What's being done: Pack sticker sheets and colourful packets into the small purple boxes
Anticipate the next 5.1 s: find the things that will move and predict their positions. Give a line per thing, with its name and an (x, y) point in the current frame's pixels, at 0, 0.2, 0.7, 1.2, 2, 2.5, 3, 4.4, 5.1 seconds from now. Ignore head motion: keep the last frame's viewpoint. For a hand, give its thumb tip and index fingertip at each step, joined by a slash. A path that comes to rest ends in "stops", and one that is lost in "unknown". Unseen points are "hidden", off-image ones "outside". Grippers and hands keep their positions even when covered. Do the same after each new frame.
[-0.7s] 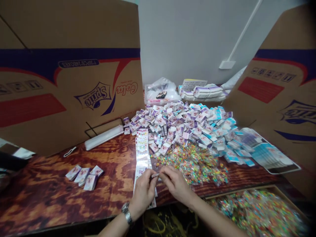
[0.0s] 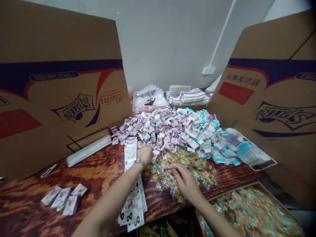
sticker sheet: (169, 168) (171, 163) (148, 176) (139, 181) hidden hidden hidden hidden hidden
small blue printed box: hidden (150, 145) (141, 180) (137, 188) (137, 192) (137, 197) (141, 192) (138, 196) (133, 195)
left hand: (155, 150)/(153, 148) (152, 151)/(152, 150) (142, 186)/(145, 178) (134, 199)/(137, 181) (133, 198)/(135, 185) (134, 202)/(136, 188) (139, 200)/(142, 189) (137, 203)/(141, 189) (134, 201)/(130, 183)
right hand: (174, 170)/(170, 168) (177, 164)/(173, 164) (153, 178)/(148, 178) (145, 186)/(142, 186) (143, 190)/(141, 190) (142, 190)/(140, 190) (147, 184)/(143, 176) (142, 191)/(139, 189) (139, 199)/(133, 193)

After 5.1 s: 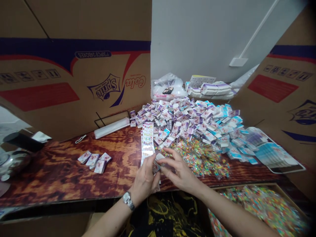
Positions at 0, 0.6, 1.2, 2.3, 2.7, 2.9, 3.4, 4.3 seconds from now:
small blue printed box: (157, 165) (161, 168) (162, 168) (156, 164) (144, 164) (117, 164) (110, 163) (110, 163)
sticker sheet: hidden hidden hidden hidden hidden (148, 159) (149, 157) (143, 166)
left hand: (156, 171)/(155, 155) (158, 176)/(162, 165) (160, 175)/(163, 165) (155, 171)/(150, 151) (142, 169)/(138, 151) (121, 163)/(114, 150) (151, 174)/(151, 163) (144, 159)/(152, 161)
right hand: (163, 168)/(157, 163) (163, 178)/(157, 171) (165, 166)/(163, 155) (163, 173)/(158, 158) (154, 170)/(150, 152) (156, 161)/(153, 149) (147, 151)/(146, 140) (158, 176)/(149, 173)

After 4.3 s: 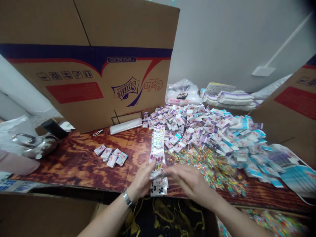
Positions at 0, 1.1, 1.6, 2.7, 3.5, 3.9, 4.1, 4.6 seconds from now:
sticker sheet: (157, 165) (174, 175) (194, 166) (180, 156) hidden hidden hidden hidden
small purple printed box: hidden hidden hidden (173, 157) (170, 161) (171, 164) (170, 165) (170, 167)
colourful clear packet: hidden hidden hidden hidden (187, 162) (178, 162) (177, 164) (174, 168)
left hand: (157, 159)/(164, 163) (180, 178)/(185, 185) (185, 151)/(183, 145) (171, 166)/(179, 154) (166, 169)/(171, 160) (166, 171)/(172, 160) stops
right hand: (171, 177)/(163, 173) (176, 175)/(173, 173) (198, 165)/(196, 169) (184, 160)/(178, 156) (186, 166)/(185, 165) (183, 164)/(180, 163) (181, 166)/(178, 166) (177, 170)/(174, 172)

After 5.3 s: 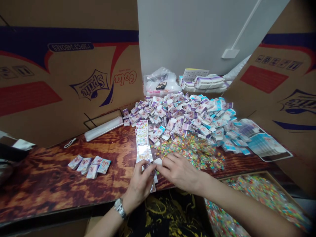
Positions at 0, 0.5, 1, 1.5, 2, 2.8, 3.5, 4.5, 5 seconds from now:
small purple printed box: (155, 167) (156, 168) (155, 168) (154, 168) (154, 171) (155, 170) (155, 170) (152, 171) (148, 169)
left hand: (149, 175)/(156, 165) (151, 177)/(155, 166) (151, 176)/(154, 164) (150, 175)/(154, 162) (151, 177)/(153, 163) (152, 178)/(155, 162) (152, 179)/(156, 164) (149, 177)/(151, 162) (147, 176)/(145, 159)
right hand: (163, 171)/(159, 168) (164, 166)/(161, 166) (163, 165)/(160, 166) (161, 168)/(161, 171) (158, 167)/(154, 160) (160, 169)/(158, 167) (164, 172)/(153, 167) (156, 168)/(151, 166) (157, 174)/(151, 162)

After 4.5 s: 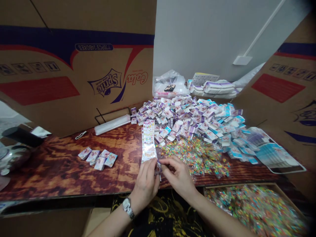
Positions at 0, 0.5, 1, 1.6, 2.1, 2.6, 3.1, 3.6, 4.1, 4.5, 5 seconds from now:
small purple printed box: (158, 168) (154, 166) (132, 160) (119, 163) stops
sticker sheet: hidden hidden (150, 159) (148, 150) (157, 165) (154, 163) (159, 170) (180, 159) (178, 153) (166, 155) (170, 149)
small blue printed box: hidden hidden hidden hidden hidden hidden hidden hidden (161, 144) (152, 163) (151, 165)
left hand: (155, 173)/(159, 158) (154, 172)/(153, 155) (134, 164)/(135, 153) (144, 159)/(156, 165) (154, 167)/(161, 166) (149, 156)/(158, 158) (156, 160)/(169, 164) (173, 132)/(171, 129) (159, 142)/(164, 141) (150, 160)/(151, 152) (148, 160)/(150, 155)
right hand: (163, 165)/(158, 162) (164, 171)/(159, 158) (154, 155)/(151, 144) (152, 148)/(149, 146) (164, 155)/(159, 153) (160, 173)/(152, 169) (164, 168)/(160, 166) (185, 159)/(182, 160) (182, 152)/(181, 154) (170, 161)/(166, 161) (172, 152)/(168, 151)

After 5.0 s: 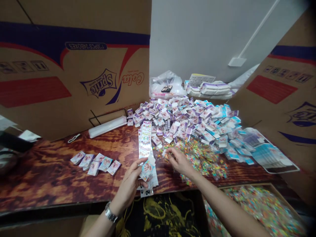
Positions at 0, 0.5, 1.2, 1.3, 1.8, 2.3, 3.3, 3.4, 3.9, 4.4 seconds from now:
sticker sheet: (167, 152) (158, 166) (162, 162) (163, 164) (155, 168) hidden hidden hidden hidden hidden
small blue printed box: (147, 170) (147, 171) (148, 174) (148, 174) (147, 174) (148, 175) (155, 176) (156, 174) (153, 172) (152, 172)
colourful clear packet: (167, 157) (165, 160) (160, 166) (159, 167) (155, 171) hidden hidden hidden hidden hidden
left hand: (144, 165)/(147, 160) (155, 168)/(154, 161) (145, 168)/(148, 166) (145, 168)/(148, 165) (145, 168)/(148, 169) (144, 168)/(147, 166) (151, 182)/(158, 169) (151, 181)/(157, 168) (150, 179)/(157, 167) (151, 178)/(152, 163)
right hand: (169, 155)/(165, 154) (157, 171)/(154, 164) (161, 165)/(162, 158) (161, 166)/(160, 162) (158, 169)/(152, 168) (156, 179)/(151, 174) (162, 175)/(158, 158) (161, 174)/(158, 160) (162, 175)/(154, 168) (157, 169)/(154, 166)

